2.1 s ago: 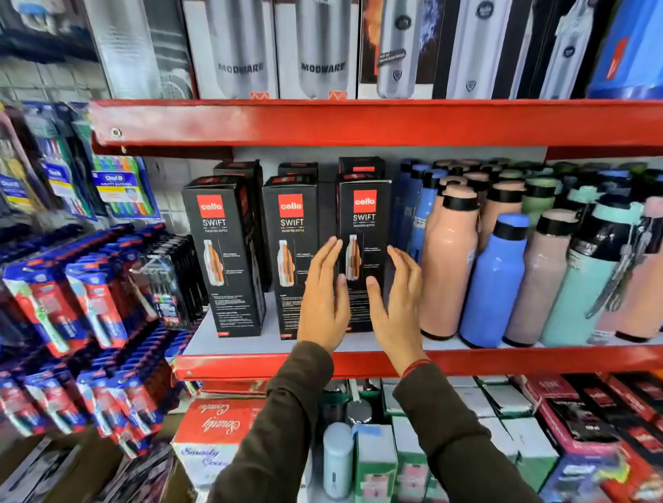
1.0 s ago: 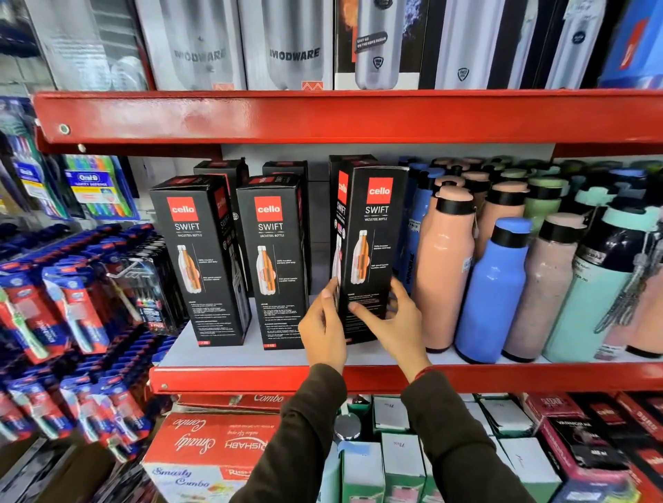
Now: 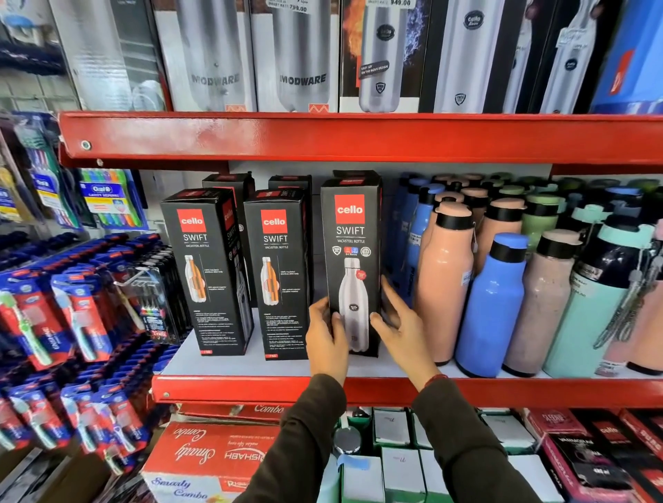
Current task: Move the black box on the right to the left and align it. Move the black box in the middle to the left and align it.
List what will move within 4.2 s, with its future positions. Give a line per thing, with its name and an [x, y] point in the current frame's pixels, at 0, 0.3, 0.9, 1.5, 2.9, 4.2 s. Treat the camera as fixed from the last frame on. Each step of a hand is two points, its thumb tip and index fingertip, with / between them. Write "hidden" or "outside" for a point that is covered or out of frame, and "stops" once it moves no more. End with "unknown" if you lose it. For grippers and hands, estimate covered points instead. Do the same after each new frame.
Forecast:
left hand: [334, 316]/[332, 301] [335, 318]/[332, 305] [340, 320]/[335, 306] [339, 322]/[333, 304] [252, 311]/[262, 296] [256, 327]/[256, 308]
right hand: [373, 317]/[381, 275] [373, 320]/[381, 282] [380, 318]/[384, 284] [378, 324]/[382, 307] [279, 329]/[305, 292] [294, 329]/[304, 290]

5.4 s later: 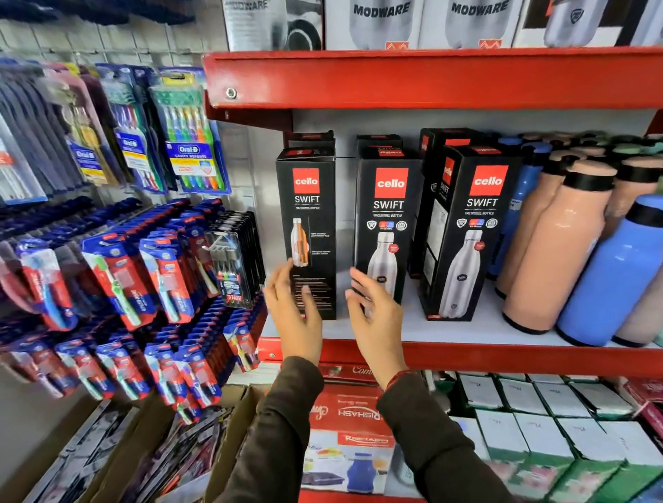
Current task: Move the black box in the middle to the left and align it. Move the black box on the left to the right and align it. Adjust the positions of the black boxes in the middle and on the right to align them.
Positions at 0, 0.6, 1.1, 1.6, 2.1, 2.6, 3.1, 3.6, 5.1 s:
black Cello Swift bottle box: [309, 234] [314, 235] [306, 230] [293, 232] [307, 233] [309, 233] [309, 242] [307, 246] [300, 249]
left hand: [304, 288]/[293, 264] [294, 279]/[289, 261] [263, 270]/[283, 263] [272, 275]/[273, 258] [286, 278]/[284, 265] [286, 277]/[283, 262] [283, 291]/[284, 277] [281, 302]/[279, 288] [357, 283]/[354, 273]
right hand: [350, 294]/[352, 271] [333, 290]/[335, 268] [286, 291]/[323, 257] [289, 293]/[329, 244] [322, 294]/[331, 254] [322, 286]/[329, 265] [323, 297]/[329, 277] [324, 305]/[334, 284] [398, 287]/[402, 275]

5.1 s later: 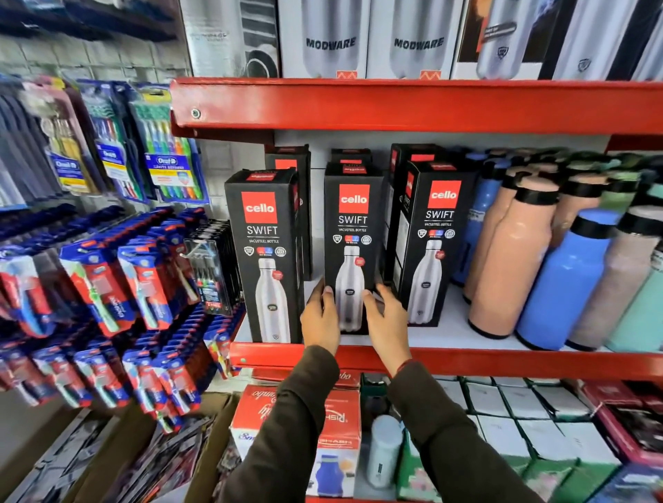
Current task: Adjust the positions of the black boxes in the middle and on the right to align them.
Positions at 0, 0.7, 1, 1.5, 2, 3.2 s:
black Cello Swift bottle box: [431, 245] [431, 245] [431, 245] [430, 243] [428, 247] [442, 262]
left hand: [325, 289]/[324, 280] [333, 311]/[324, 295] [360, 324]/[344, 301] [411, 287]/[391, 273] [405, 290]/[399, 284] [416, 316]/[403, 299]
right hand: [365, 294]/[369, 282] [379, 315]/[381, 301] [411, 313]/[409, 296] [445, 288]/[453, 275] [445, 291]/[445, 284] [472, 313]/[467, 298]

